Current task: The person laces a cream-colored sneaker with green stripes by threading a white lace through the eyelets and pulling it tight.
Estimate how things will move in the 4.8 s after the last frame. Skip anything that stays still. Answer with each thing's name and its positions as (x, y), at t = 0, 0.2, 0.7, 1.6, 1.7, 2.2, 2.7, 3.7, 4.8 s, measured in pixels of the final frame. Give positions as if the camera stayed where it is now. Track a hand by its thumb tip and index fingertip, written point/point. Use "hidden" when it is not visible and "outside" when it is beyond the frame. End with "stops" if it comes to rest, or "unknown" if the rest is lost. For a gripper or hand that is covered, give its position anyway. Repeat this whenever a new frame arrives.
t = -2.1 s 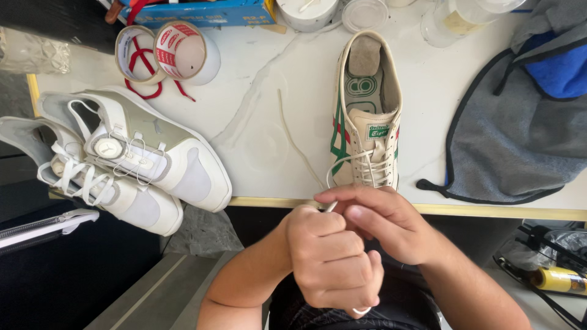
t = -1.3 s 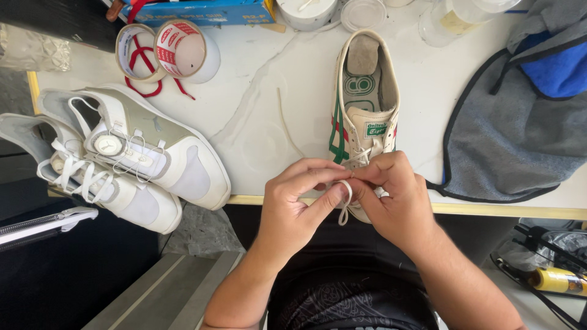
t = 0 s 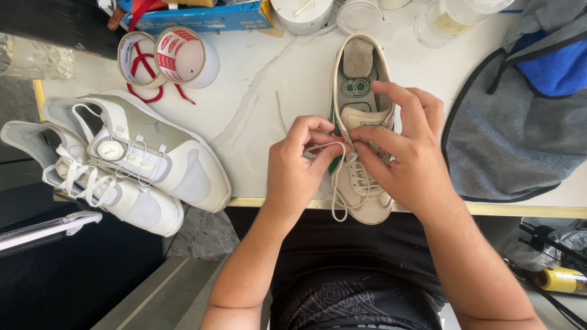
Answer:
white shoelace: (351, 168) (352, 167) (376, 158) (381, 151) (384, 154) (378, 143) (355, 143) (379, 154) (383, 153)
left hand: (343, 145)/(329, 126) (341, 154)/(346, 124) (365, 153)/(363, 138) (384, 143)/(370, 131) (379, 147)/(370, 140) (371, 133)/(365, 136) (174, 84)/(203, 98) (359, 137)/(362, 128) (372, 140)/(381, 133)
right hand: (358, 148)/(354, 135) (358, 147)/(360, 134) (499, 168)/(517, 162) (546, 131)/(529, 122) (545, 130)/(538, 114) (392, 125)/(404, 111) (378, 189)/(388, 186) (560, 129)/(530, 129) (398, 144)/(417, 146)

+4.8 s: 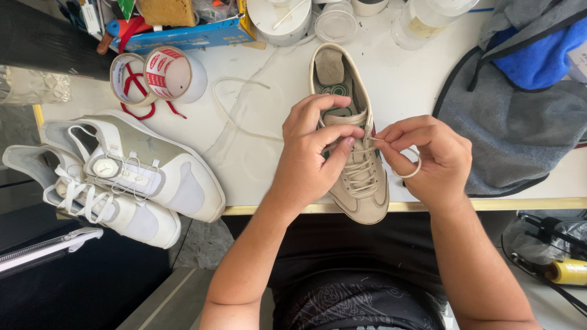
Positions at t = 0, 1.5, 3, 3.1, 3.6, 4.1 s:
white shoelace: (365, 154) (364, 159) (359, 154) (357, 154) stops
left hand: (352, 142)/(360, 135) (354, 139)/(352, 135) (364, 124)/(364, 124) (355, 121)/(360, 126) (343, 122)/(348, 131) (343, 118)/(350, 126)
right hand: (379, 145)/(396, 145) (372, 155)/(383, 128) (374, 125)/(369, 115) (376, 125)/(373, 118) (374, 125)/(375, 115) (381, 126)/(380, 115)

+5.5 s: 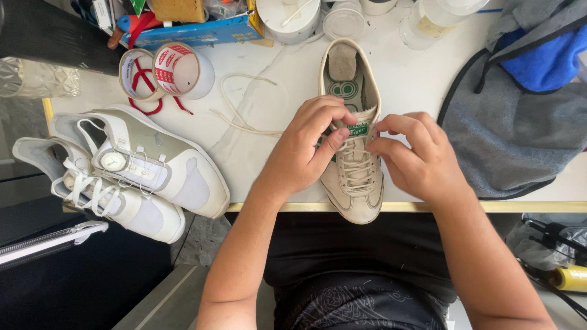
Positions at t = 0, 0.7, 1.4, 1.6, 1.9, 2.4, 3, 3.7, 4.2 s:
white shoelace: (357, 154) (364, 162) (358, 165) (364, 161) (376, 161) (381, 177) (354, 165) (349, 160) (349, 164)
left hand: (350, 132)/(350, 122) (344, 131)/(344, 124) (309, 195)/(308, 190) (345, 209)/(345, 205) (438, 253)/(465, 234) (352, 204)/(364, 192) (354, 198)/(358, 180) (342, 160)/(338, 153) (348, 161)/(345, 154)
right hand: (378, 148)/(370, 143) (572, 237)/(566, 244) (479, 214)/(486, 209) (473, 216)/(487, 209) (485, 219)/(489, 215) (471, 217)/(476, 210) (369, 194)/(384, 188) (359, 149)/(342, 112) (366, 151)/(338, 123)

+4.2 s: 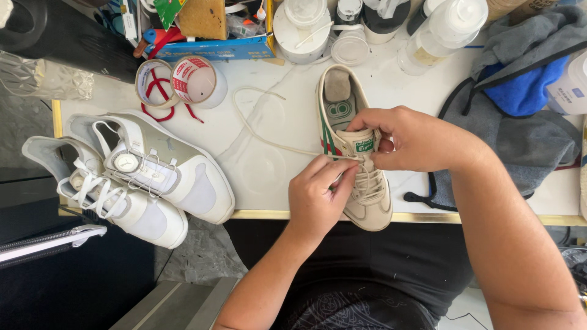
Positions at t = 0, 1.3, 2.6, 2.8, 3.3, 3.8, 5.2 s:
white shoelace: (360, 171) (360, 179) (374, 173) (367, 173) (365, 174) (364, 174) (359, 171)
left hand: (356, 169)/(355, 162) (359, 173)/(351, 132) (353, 163)/(354, 132) (354, 164)/(355, 130) (356, 165)/(355, 130) (353, 169)/(353, 132) (349, 150)/(352, 140)
right hand: (373, 161)/(348, 135) (369, 174)/(363, 158) (517, 136)/(527, 117) (378, 175)/(380, 155) (383, 161)/(378, 172) (373, 170)/(372, 160) (383, 157)/(386, 147)

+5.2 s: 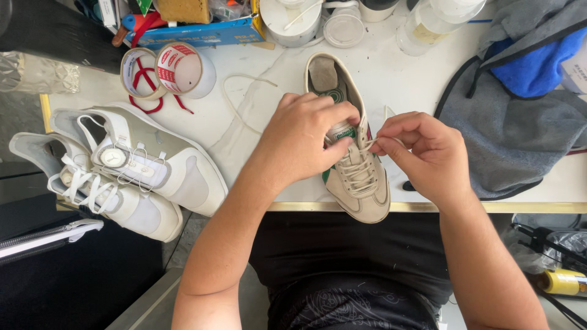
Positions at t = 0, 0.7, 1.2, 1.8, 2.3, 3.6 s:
white shoelace: (359, 161) (361, 161) (360, 163) (363, 162) (347, 141) (359, 162)
left hand: (347, 138)/(351, 128) (357, 144)/(359, 134) (357, 146)/(358, 133) (343, 132)/(347, 131) (100, 80)/(100, 80) (367, 137)/(369, 125)
right hand: (385, 145)/(389, 134) (383, 142)/(401, 140) (375, 144)/(392, 149) (383, 132)/(370, 124) (382, 130)/(370, 132) (371, 143)/(378, 137)

